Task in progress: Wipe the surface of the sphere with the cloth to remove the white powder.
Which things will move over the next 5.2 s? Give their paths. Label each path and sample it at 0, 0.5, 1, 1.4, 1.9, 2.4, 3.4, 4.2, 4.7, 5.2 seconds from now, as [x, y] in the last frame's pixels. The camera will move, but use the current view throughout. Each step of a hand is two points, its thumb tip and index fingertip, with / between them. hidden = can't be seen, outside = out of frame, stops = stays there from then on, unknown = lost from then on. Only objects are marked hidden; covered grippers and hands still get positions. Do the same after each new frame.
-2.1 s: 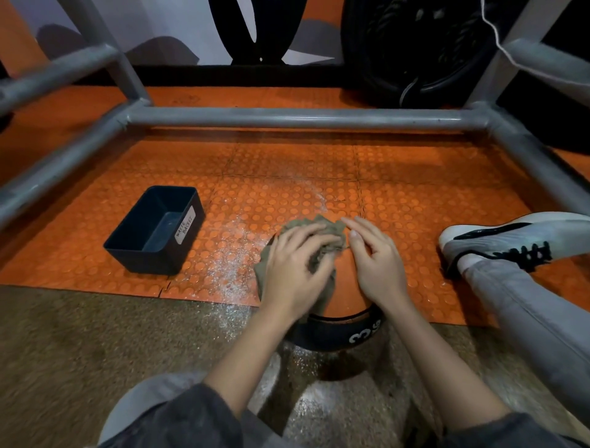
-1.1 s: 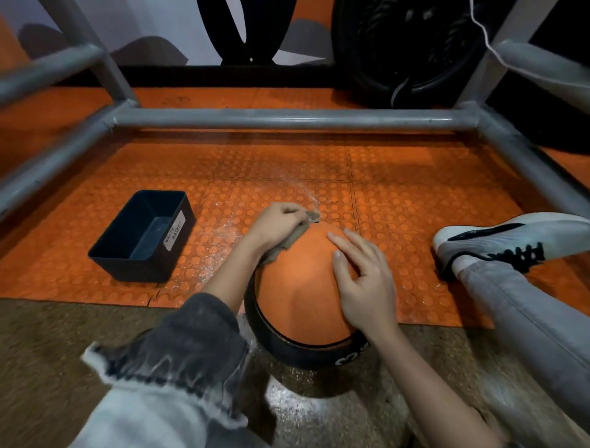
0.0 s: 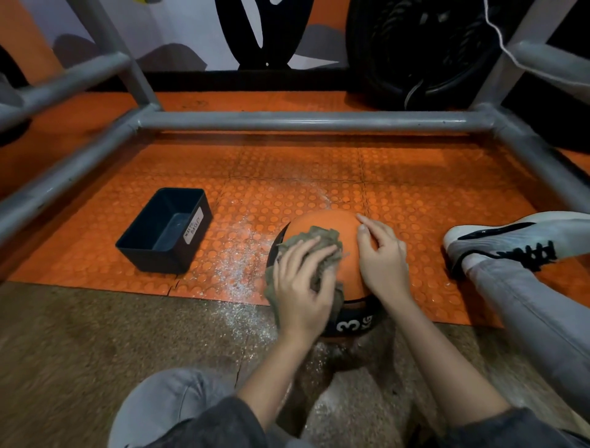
orange and black medicine ball: [334, 273] [332, 279] [335, 267] [328, 275] [348, 255] [329, 269] [324, 265] [313, 250] [312, 249] [312, 256]
olive green cloth: [312, 263] [291, 235] [293, 261] [285, 237] [313, 255] [282, 237] [271, 256] [276, 274] [283, 269] [264, 258]
left hand: [333, 262]/[335, 244] [295, 209]/[304, 209] [311, 261]/[308, 244] [291, 213]/[297, 214] [332, 257]/[333, 242] [286, 212]/[289, 209] [268, 227]/[273, 219] [264, 246]/[265, 237] [265, 250]/[267, 243] [253, 222]/[261, 225]
right hand: [361, 224]/[355, 212] [316, 244]/[312, 217] [314, 205]/[323, 195] [311, 232]/[305, 213] [337, 192]/[340, 192] [298, 215]/[299, 204] [277, 218]/[296, 203] [253, 210]/[281, 200] [257, 209]/[286, 196] [252, 218]/[270, 207]

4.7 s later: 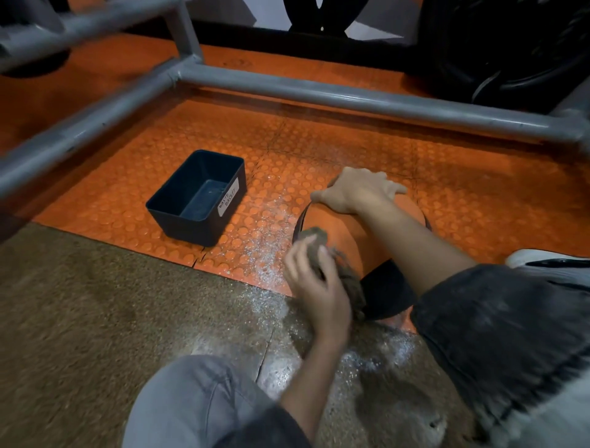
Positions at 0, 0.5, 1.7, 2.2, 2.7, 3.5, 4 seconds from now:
orange and black medicine ball: [364, 249] [367, 259] [367, 247] [364, 238] [359, 238] [357, 237] [360, 246]
olive green cloth: [336, 270] [308, 250] [306, 241] [336, 259] [341, 265] [341, 258] [295, 234]
left hand: [319, 244]/[319, 236] [302, 207]/[311, 213] [302, 199]/[308, 202] [315, 224]/[311, 209] [336, 250]/[324, 230] [345, 242]/[341, 224] [302, 199]/[307, 197]
right hand: [310, 193]/[342, 183] [306, 204]/[324, 193] [336, 192]/[337, 179] [332, 179]/[339, 170] [321, 179]/[332, 168] [310, 182]/[323, 173] [326, 198]/[328, 183]

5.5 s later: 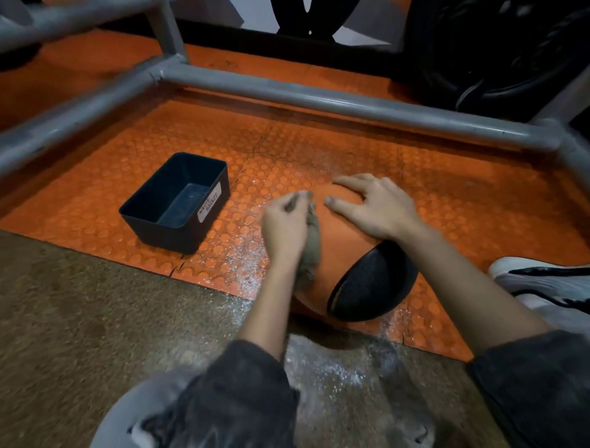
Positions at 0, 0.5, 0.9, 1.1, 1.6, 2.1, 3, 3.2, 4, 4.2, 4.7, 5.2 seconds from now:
orange and black medicine ball: [355, 254] [335, 264] [343, 250] [351, 243] [346, 255] [349, 246] [350, 246] [352, 254] [355, 254] stops
olive green cloth: [310, 242] [269, 256] [323, 276] [335, 270] [283, 236] [336, 269] [379, 268] [414, 237] [400, 253] [398, 247] [383, 283] [412, 240]
left hand: [306, 194]/[315, 194] [271, 217]/[284, 225] [313, 246]/[313, 231] [355, 253]/[353, 235] [294, 204]/[301, 211] [311, 221]/[307, 207] [366, 178]/[364, 176] [360, 188]/[356, 179] [364, 189]/[346, 174] [367, 193]/[352, 178] [377, 195]/[361, 180] [374, 194]/[351, 174]
right hand: [323, 196]/[331, 177] [299, 216]/[303, 186] [313, 191]/[324, 176] [335, 181]/[345, 173] [334, 187]/[339, 174] [324, 184]/[333, 175] [400, 264]/[395, 231] [426, 222]/[428, 194] [404, 259]/[405, 238] [405, 244]/[399, 224] [381, 286]/[392, 263] [419, 231]/[417, 218]

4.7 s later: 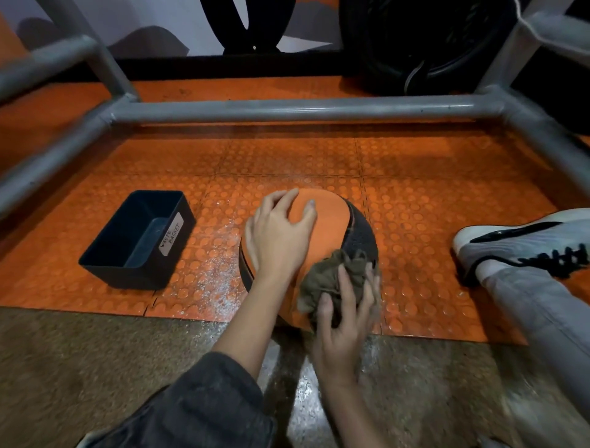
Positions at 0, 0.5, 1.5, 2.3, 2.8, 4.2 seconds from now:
orange and black medicine ball: [310, 256] [307, 255] [319, 266] [328, 267] [331, 268] [331, 263]
olive green cloth: [332, 282] [362, 233] [381, 243] [381, 265] [394, 279] [384, 280]
left hand: [311, 198]/[298, 186] [309, 197]/[288, 182] [316, 207]/[297, 191] [361, 224]/[316, 193] [361, 226]/[312, 197] [354, 215]/[303, 190]
right hand: [329, 286]/[338, 261] [364, 223]/[363, 210] [388, 230]/[381, 218] [395, 238]/[391, 230] [408, 256]/[403, 249] [406, 265]/[399, 255]

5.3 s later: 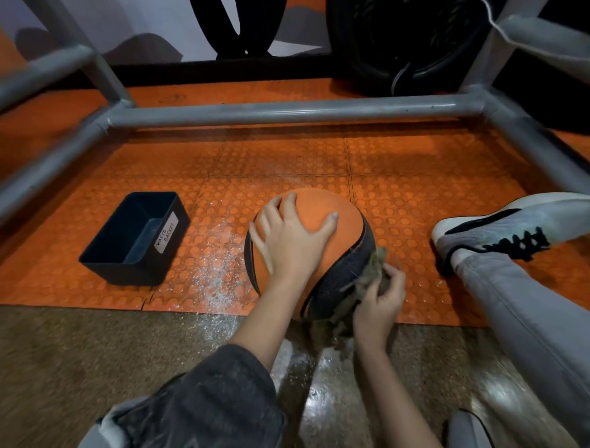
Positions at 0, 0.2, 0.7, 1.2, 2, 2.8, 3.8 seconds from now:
olive green cloth: [365, 288] [363, 287] [358, 267] [371, 297] [347, 271] [376, 274] [382, 263]
left hand: [330, 209]/[293, 187] [340, 218]/[347, 199] [328, 217]/[327, 196] [355, 225]/[354, 209] [346, 219]/[347, 204] [350, 241]/[353, 223] [352, 263]/[362, 247]
right hand: [378, 270]/[374, 260] [376, 254]/[371, 249] [368, 239]/[364, 233] [384, 262]/[385, 255] [358, 247]/[356, 237] [383, 242]/[377, 238] [376, 229]/[371, 228]

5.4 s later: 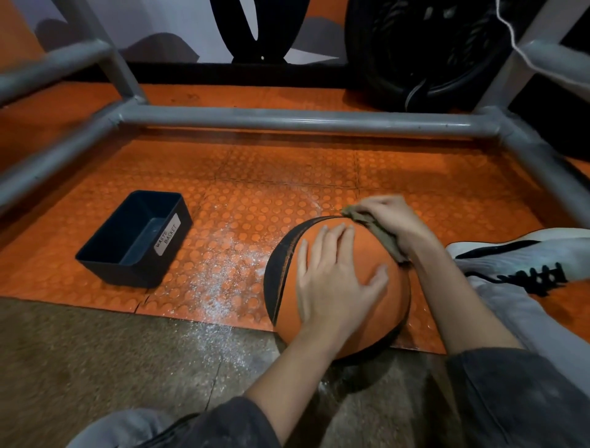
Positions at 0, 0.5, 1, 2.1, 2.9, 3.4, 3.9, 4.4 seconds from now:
orange and black medicine ball: [337, 288] [334, 286] [323, 277] [321, 281] [320, 280] [323, 285] [320, 282] [316, 281]
olive green cloth: [380, 233] [385, 252] [391, 272] [309, 224] [338, 230] [338, 221] [264, 237] [268, 229]
left hand: [382, 261]/[351, 230] [368, 247]/[339, 219] [338, 219]/[315, 201] [296, 207]/[300, 180] [348, 240]/[353, 226] [354, 213]/[362, 202] [261, 239]/[255, 225] [256, 225]/[256, 215]

